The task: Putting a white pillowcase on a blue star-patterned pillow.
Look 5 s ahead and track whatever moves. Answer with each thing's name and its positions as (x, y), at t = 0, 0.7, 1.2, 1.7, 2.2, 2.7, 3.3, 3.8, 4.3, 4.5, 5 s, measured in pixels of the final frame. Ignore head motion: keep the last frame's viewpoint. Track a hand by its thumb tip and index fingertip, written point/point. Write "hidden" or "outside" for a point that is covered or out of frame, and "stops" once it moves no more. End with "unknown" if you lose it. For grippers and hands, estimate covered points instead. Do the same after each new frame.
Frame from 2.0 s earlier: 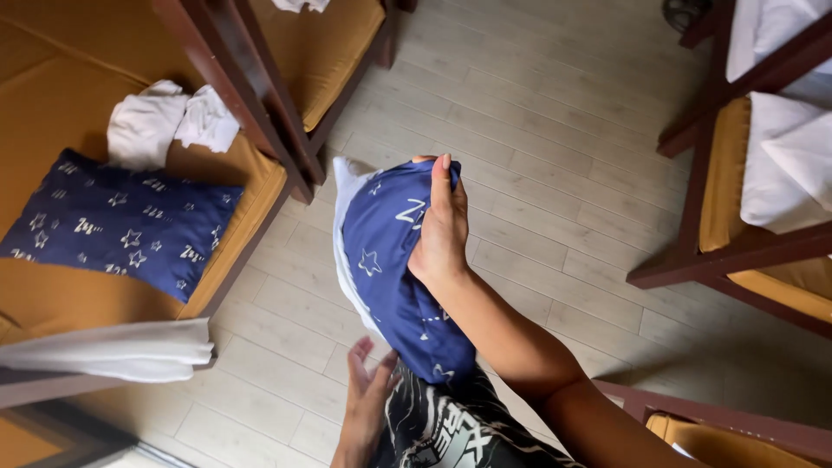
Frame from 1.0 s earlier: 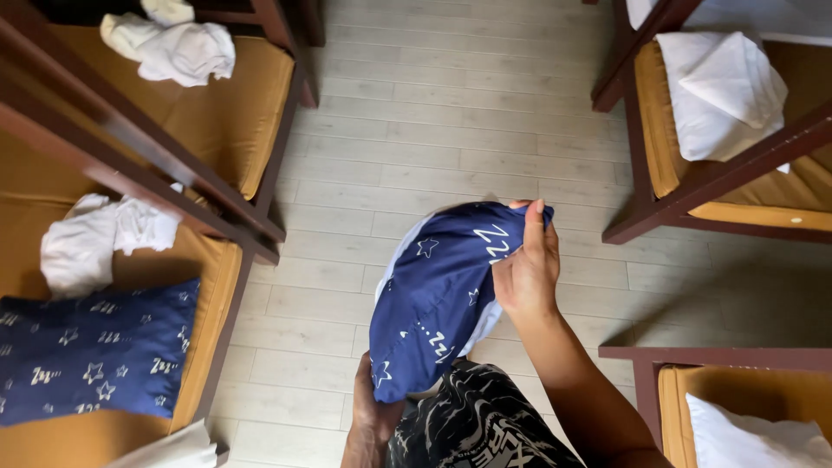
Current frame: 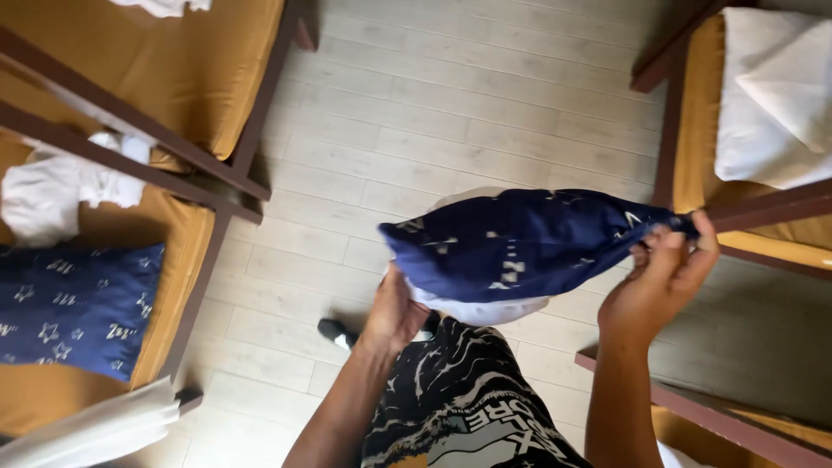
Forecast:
blue star-patterned pillow: (520, 243) (486, 294) (494, 279) (491, 257) (469, 300) (448, 285) (462, 269) (479, 277) (502, 227) (520, 239) (494, 291)
white pillowcase: (474, 309) (348, 262) (359, 244) (337, 255) (343, 262) (338, 291) (351, 323) (393, 253) (391, 239) (385, 251) (383, 257)
left hand: (409, 253)/(431, 246) (383, 277)/(372, 272) (370, 273)/(372, 262) (355, 256)/(371, 248) (365, 272)/(372, 270) (308, 247)/(338, 244) (363, 337)/(393, 334) (397, 256)/(396, 244) (408, 232)/(431, 246) (431, 280)/(445, 281) (373, 295)/(404, 288)
right hand: (679, 227)/(700, 214) (403, 276)/(405, 271) (439, 274)/(439, 263) (451, 248)/(446, 229) (397, 351)/(398, 353) (450, 352)/(443, 352) (466, 272)/(476, 285) (434, 384)/(433, 381) (570, 281)/(552, 267) (581, 298)/(554, 264) (457, 234)/(494, 215)

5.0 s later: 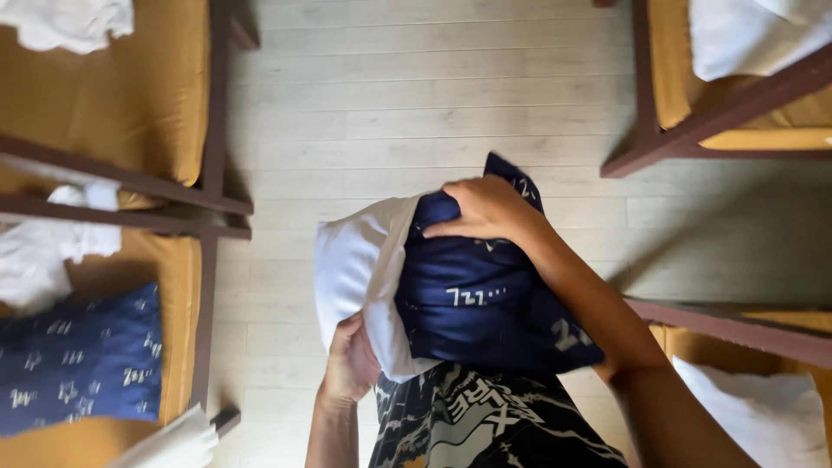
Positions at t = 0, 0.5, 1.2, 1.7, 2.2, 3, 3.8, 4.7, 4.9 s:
blue star-patterned pillow: (478, 286) (477, 297) (466, 300) (467, 272) (487, 232) (463, 228) (488, 236) (475, 292) (468, 279)
white pillowcase: (361, 276) (340, 236) (337, 332) (337, 245) (327, 210) (299, 357) (335, 336) (328, 291) (324, 283)
left hand: (358, 317)/(390, 301) (359, 307)/(371, 295) (307, 283)/(295, 274) (439, 329)/(433, 312) (338, 312)/(345, 310) (348, 327)/(347, 311) (360, 299)/(368, 275) (304, 277)/(308, 272) (328, 286)/(312, 274)
right hand: (428, 238)/(463, 209) (411, 279)/(404, 268) (431, 294)/(423, 288) (438, 218)/(436, 207) (513, 113)/(515, 98) (440, 309)/(411, 254) (441, 274)/(422, 253) (416, 304)/(398, 283) (415, 251)/(408, 230)

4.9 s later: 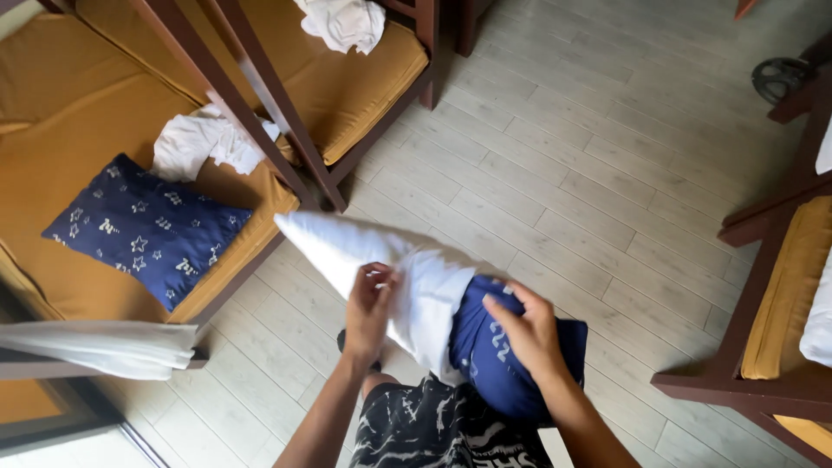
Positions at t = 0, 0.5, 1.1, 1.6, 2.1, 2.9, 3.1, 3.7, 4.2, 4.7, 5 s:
blue star-patterned pillow: (507, 351) (499, 340) (567, 328) (486, 320) (508, 331) (513, 345) (515, 343) (515, 348) (527, 349) (540, 356) (547, 352)
white pillowcase: (397, 279) (413, 213) (409, 228) (357, 355) (379, 350) (378, 350) (378, 355) (378, 352) (392, 319) (376, 305) (379, 315)
left hand: (398, 284)/(393, 267) (430, 332)/(440, 319) (420, 362)/(422, 379) (400, 346)/(417, 325) (399, 336)/(412, 325) (420, 304)/(413, 309) (421, 313)/(413, 312) (381, 353)/(370, 339) (410, 384)/(410, 373) (404, 336)/(412, 346) (437, 355)/(419, 384)
right hand: (480, 301)/(483, 283) (515, 273)/(513, 255) (587, 220)/(583, 204) (470, 407)/(456, 337) (483, 334)/(472, 326) (459, 390)/(448, 389) (467, 389)/(453, 387) (494, 354)/(484, 346) (499, 344)/(488, 341) (558, 326)/(551, 288) (494, 372)/(508, 293)

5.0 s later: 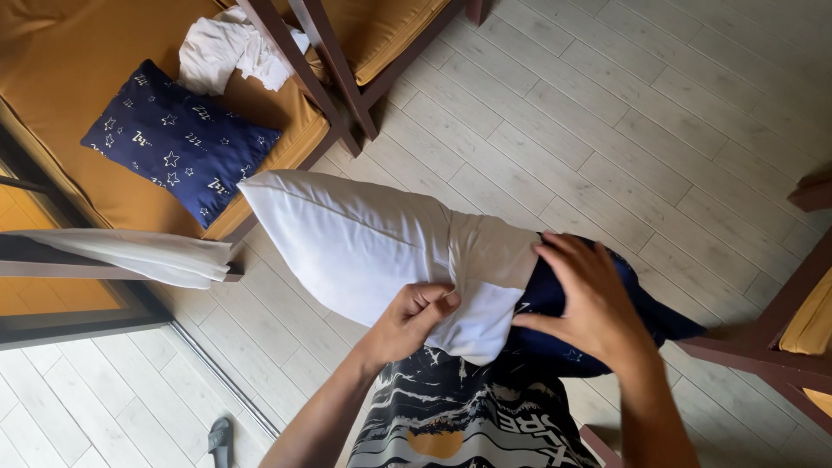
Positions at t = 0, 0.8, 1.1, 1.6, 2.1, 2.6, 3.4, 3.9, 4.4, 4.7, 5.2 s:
blue star-patterned pillow: (572, 309) (583, 322) (583, 308) (587, 323) (557, 309) (545, 298) (459, 279) (355, 374) (390, 446) (423, 435) (359, 443)
white pillowcase: (397, 254) (415, 293) (408, 280) (433, 257) (420, 249) (408, 240) (331, 288) (266, 421) outside outside (213, 407)
left hand: (454, 301)/(432, 327) (428, 270)/(416, 287) (396, 238)/(389, 259) (449, 394)/(409, 370) (386, 245)/(393, 220) (395, 137)/(391, 133) (286, 321)/(288, 324) (265, 369)/(262, 388) outside outside outside/(153, 457)
right hand: (511, 323)/(539, 243) (503, 334)/(465, 305) (510, 335)/(504, 290) (574, 219)/(568, 206) (522, 257)/(545, 263) (513, 256)/(533, 261) (440, 288)/(462, 285) (355, 458)/(364, 445) (348, 362)/(348, 352) (341, 323)/(353, 323) (320, 357)/(324, 365)

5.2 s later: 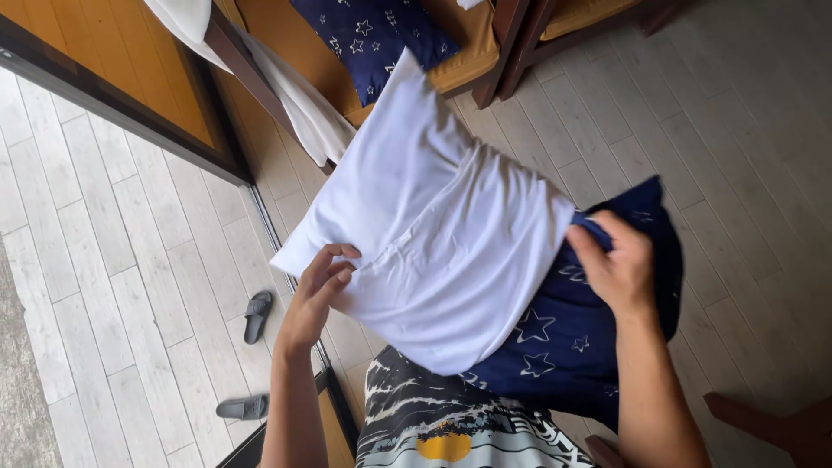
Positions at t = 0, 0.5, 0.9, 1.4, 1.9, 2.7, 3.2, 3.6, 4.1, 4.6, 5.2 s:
blue star-patterned pillow: (585, 312) (602, 295) (568, 293) (558, 307) (584, 352) (571, 335) (567, 310) (570, 303) (561, 291) (551, 340) (593, 343)
white pillowcase: (429, 234) (420, 248) (392, 255) (387, 284) (423, 299) (438, 248) (416, 241) (406, 267) (396, 269) (437, 272) (456, 260)
left hand: (345, 271)/(352, 255) (412, 275)/(401, 253) (364, 226)/(329, 215) (400, 229)/(370, 254) (408, 266)/(407, 289) (360, 273)/(344, 265) (343, 222)/(342, 234) (408, 217)/(382, 223) (339, 202)/(358, 208) (431, 302)/(432, 320) (420, 293)/(398, 272)
right hand: (565, 229)/(567, 237) (513, 295)/(540, 298) (500, 320)/(522, 318) (464, 354)/(491, 353) (560, 325)/(555, 307) (558, 214)/(566, 235) (537, 280)/(557, 282) (473, 327)/(500, 328) (504, 348)/(522, 338) (505, 240)/(497, 242) (553, 266)/(553, 265)

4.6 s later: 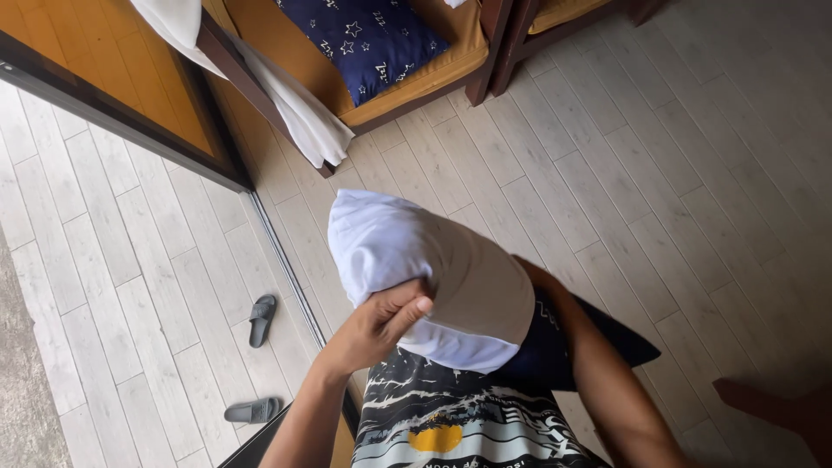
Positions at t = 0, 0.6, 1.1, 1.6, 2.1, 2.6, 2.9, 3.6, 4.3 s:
blue star-patterned pillow: (553, 338) (595, 340) (592, 348) (597, 289) (574, 299) (522, 303) (554, 291) (589, 320) (541, 325)
white pillowcase: (429, 276) (448, 262) (454, 259) (433, 248) (435, 278) (378, 266) (394, 269) (421, 272) (431, 284)
left hand: (425, 305)/(426, 323) (414, 297)/(392, 277) (340, 262)/(332, 260) (394, 213)/(369, 198) (417, 248)/(400, 244) (273, 233)/(255, 243) (335, 265)/(334, 248) (329, 220)/(339, 226) (408, 303)/(421, 314)
right hand: (501, 241)/(494, 242) (551, 264)/(550, 263) (608, 274)/(599, 282) (565, 272)/(568, 278) (544, 323)/(565, 285) (464, 317)/(471, 308) (486, 295)/(491, 299) (538, 341)/(538, 327) (500, 234)/(493, 239)

